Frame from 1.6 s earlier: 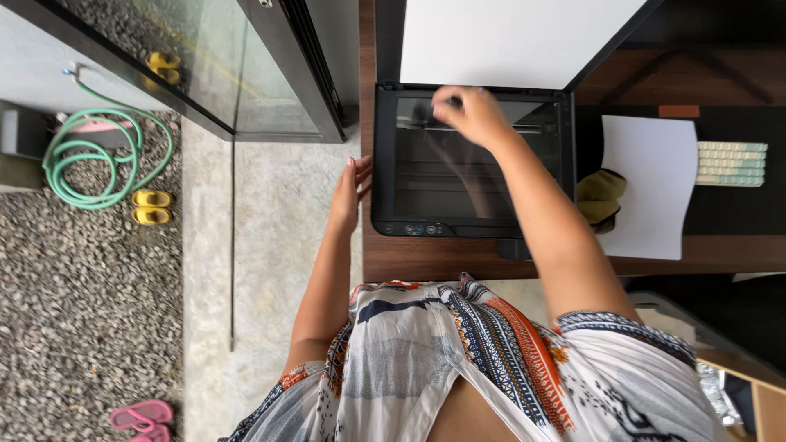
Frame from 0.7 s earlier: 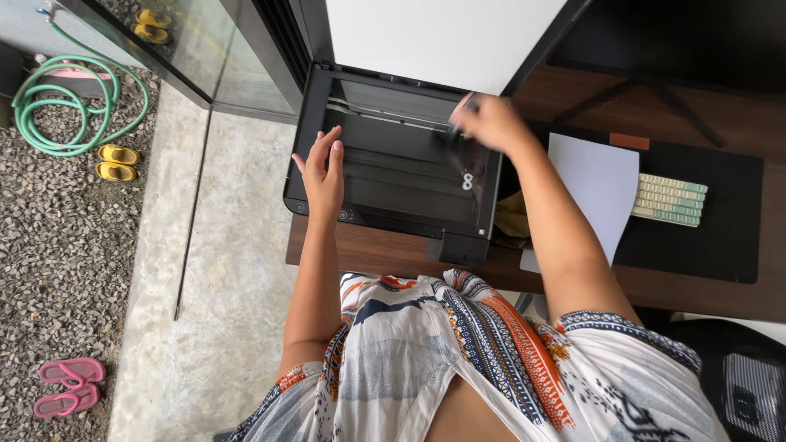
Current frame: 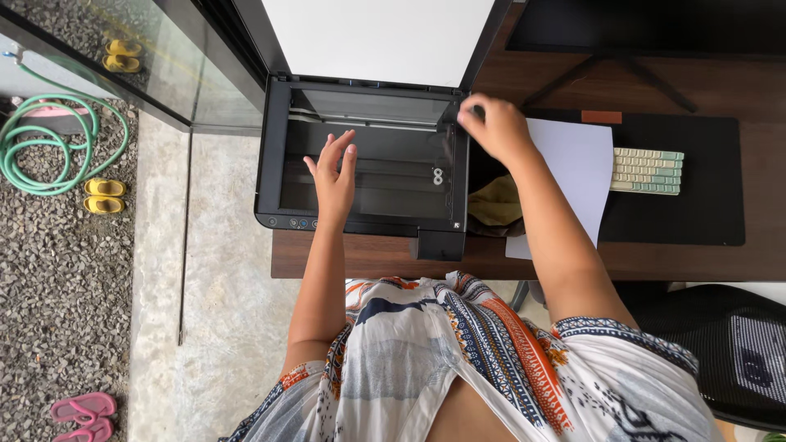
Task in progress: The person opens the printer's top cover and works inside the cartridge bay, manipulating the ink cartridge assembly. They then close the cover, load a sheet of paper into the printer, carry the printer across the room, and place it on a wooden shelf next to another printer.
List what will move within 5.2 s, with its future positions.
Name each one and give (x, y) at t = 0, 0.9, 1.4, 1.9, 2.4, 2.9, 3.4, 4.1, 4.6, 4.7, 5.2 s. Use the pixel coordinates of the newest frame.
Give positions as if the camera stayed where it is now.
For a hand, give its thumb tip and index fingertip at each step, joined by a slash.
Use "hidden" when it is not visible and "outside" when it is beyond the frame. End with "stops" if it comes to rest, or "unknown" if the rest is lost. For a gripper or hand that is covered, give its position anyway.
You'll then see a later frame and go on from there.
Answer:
small black brush: (472, 113) (321, 194) (351, 178) (313, 168) (520, 204) (503, 190) (567, 191) hidden hidden hidden hidden
olive-yellow cleaning cloth: (495, 205) (495, 205) (495, 205) (495, 205) (495, 205) (495, 205) (495, 205) (508, 207) (490, 234) (492, 233) (498, 233)
left hand: (354, 148)/(354, 135) (276, 174)/(284, 160) (281, 174)/(298, 168) (272, 171)/(303, 163) (281, 164)/(303, 153) (308, 177)/(316, 160) (323, 157)/(305, 134) (434, 246)/(442, 214) (452, 229)/(462, 204) (454, 229)/(465, 202) (469, 227)/(479, 198)
right hand: (459, 119)/(463, 114) (318, 187)/(319, 186) (346, 179)/(352, 177) (305, 161)/(310, 161) (511, 194)/(519, 194) (492, 183)/(499, 183) (570, 187)/(574, 179) (497, 205)/(510, 183) (467, 224)/(503, 221) (482, 220)/(510, 218) (492, 218)/(518, 223)

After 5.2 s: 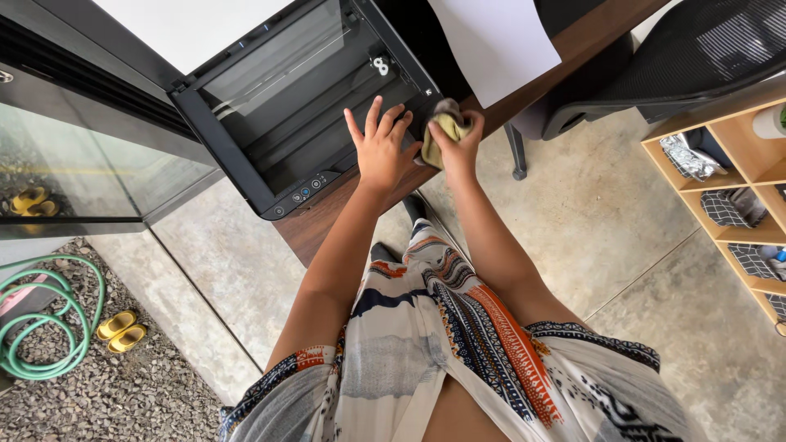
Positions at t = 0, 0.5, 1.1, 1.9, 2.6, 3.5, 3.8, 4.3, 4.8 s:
black printer: (307, 101) (307, 101) (307, 139) (279, 144) (272, 158) stops
olive-yellow cleaning cloth: (443, 133) (486, 117) (422, 87) stops
left hand: (419, 146)/(409, 114) (420, 145)/(408, 114) outside (340, 184)/(331, 166) (237, 101)/(224, 85) (165, 59)/(160, 52) (220, 109)/(211, 117) (218, 112)/(216, 120) (187, 135)/(137, 112)
right hand: (435, 125)/(460, 114) (479, 103)/(505, 97) outside (352, 123)/(347, 85) (277, 83)/(265, 66) (209, 36)/(211, 28) (250, 96)/(260, 87) (259, 82)/(265, 79) (283, 61)/(276, 22)

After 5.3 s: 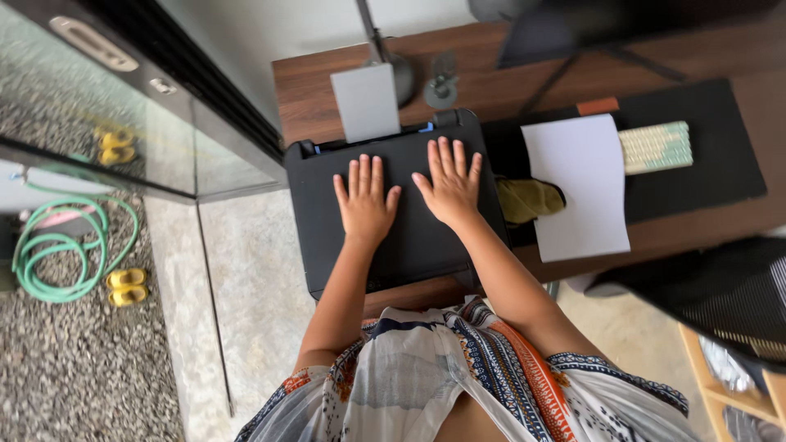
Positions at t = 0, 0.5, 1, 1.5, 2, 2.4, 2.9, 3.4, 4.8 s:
white paper sheets: (577, 187) (577, 187) (579, 187) (658, 139) (684, 144) (586, 101) (375, 107) (363, 102) (369, 100)
left hand: (397, 188)/(374, 159) (566, 213)/(556, 173) (557, 169)/(516, 153) (602, 141)/(593, 135) (615, 146)/(606, 129) (491, 134)/(483, 129) (317, 124)/(310, 120) (315, 93)/(311, 94) (333, 132)/(329, 132)
right hand: (416, 176)/(435, 142) (583, 182)/(610, 163) (625, 181)/(661, 171) (677, 164)/(684, 153) (673, 173)/(680, 164) (597, 131)/(618, 101) (423, 99)/(427, 75) (417, 82)/(421, 59) (420, 121)/(419, 111)

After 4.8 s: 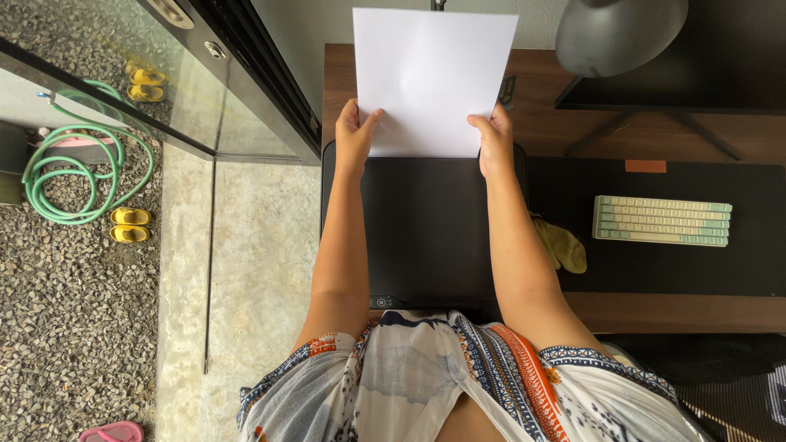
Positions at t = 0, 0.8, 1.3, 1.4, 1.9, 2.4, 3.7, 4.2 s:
black printer: (424, 228) (424, 228) (426, 223) (425, 223) (413, 203) (394, 196) (405, 203) (403, 214)
white paper sheets: (429, 83) (412, 107) (412, 107) (412, 107) (412, 107) (412, 107) (389, 76) (390, 74)
left hand: (378, 109)/(374, 108) (340, 145)/(315, 122) (316, 210)/(335, 200) (313, 216)/(333, 202) (328, 268)/(352, 263) (332, 266)/(364, 250) (309, 187)/(332, 178) (307, 199)/(328, 188)
right hand: (469, 116)/(471, 105) (520, 160)/(540, 137) (536, 215)/(526, 215) (525, 217)/(523, 208) (446, 208)/(459, 178) (500, 186)/(501, 174) (496, 194)/(476, 193) (494, 196)/(473, 194)

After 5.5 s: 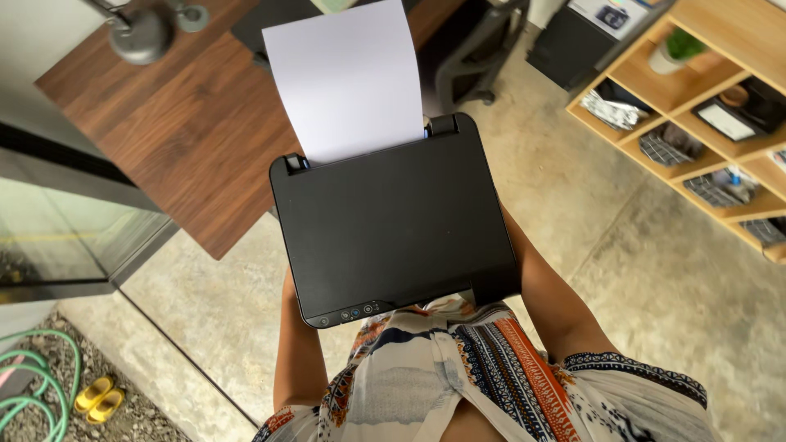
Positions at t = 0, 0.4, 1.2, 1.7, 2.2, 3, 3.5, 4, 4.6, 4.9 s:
black printer: (393, 223) (480, 228) (681, 180) (700, 122) (693, 78) (718, 15) (722, 14) (707, 16) (696, 21) (696, 21)
white paper sheets: (348, 81) (532, 78) outside outside outside outside outside outside outside outside
left hand: (303, 243)/(319, 229) (393, 198)/(407, 193) (602, 131)/(607, 131) (629, 86)/(626, 86) (645, 44)/(641, 47) outside outside (634, 3)/(634, 14) (654, 46)/(645, 26) (659, 48)/(650, 26)
right hand: (478, 171)/(455, 171) (578, 218)/(551, 213) outside/(772, 182) outside outside/(758, 56) outside outside/(785, 2) outside/(780, 4) (716, 55)/(736, 38) (728, 60)/(752, 44)

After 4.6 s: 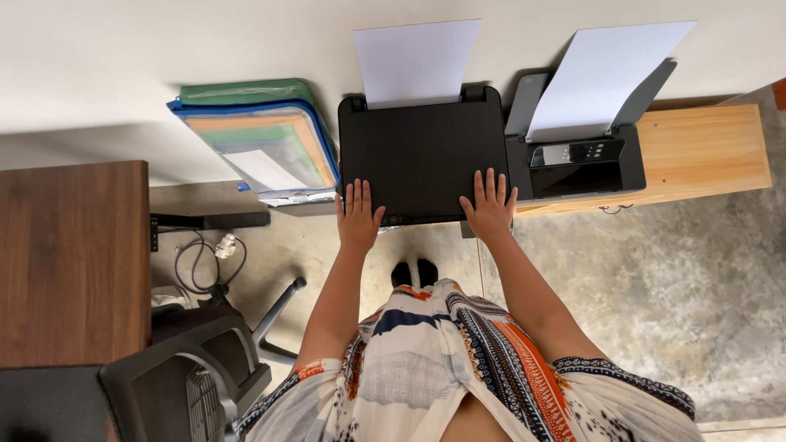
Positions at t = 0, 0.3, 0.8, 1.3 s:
left hand: (384, 206)/(366, 182) (388, 211)/(369, 184) (447, 212)/(433, 180) (530, 203)/(524, 170)
right hand: (461, 200)/(477, 173) (473, 207)/(495, 181) (535, 228)/(564, 205) (575, 211)/(602, 186)

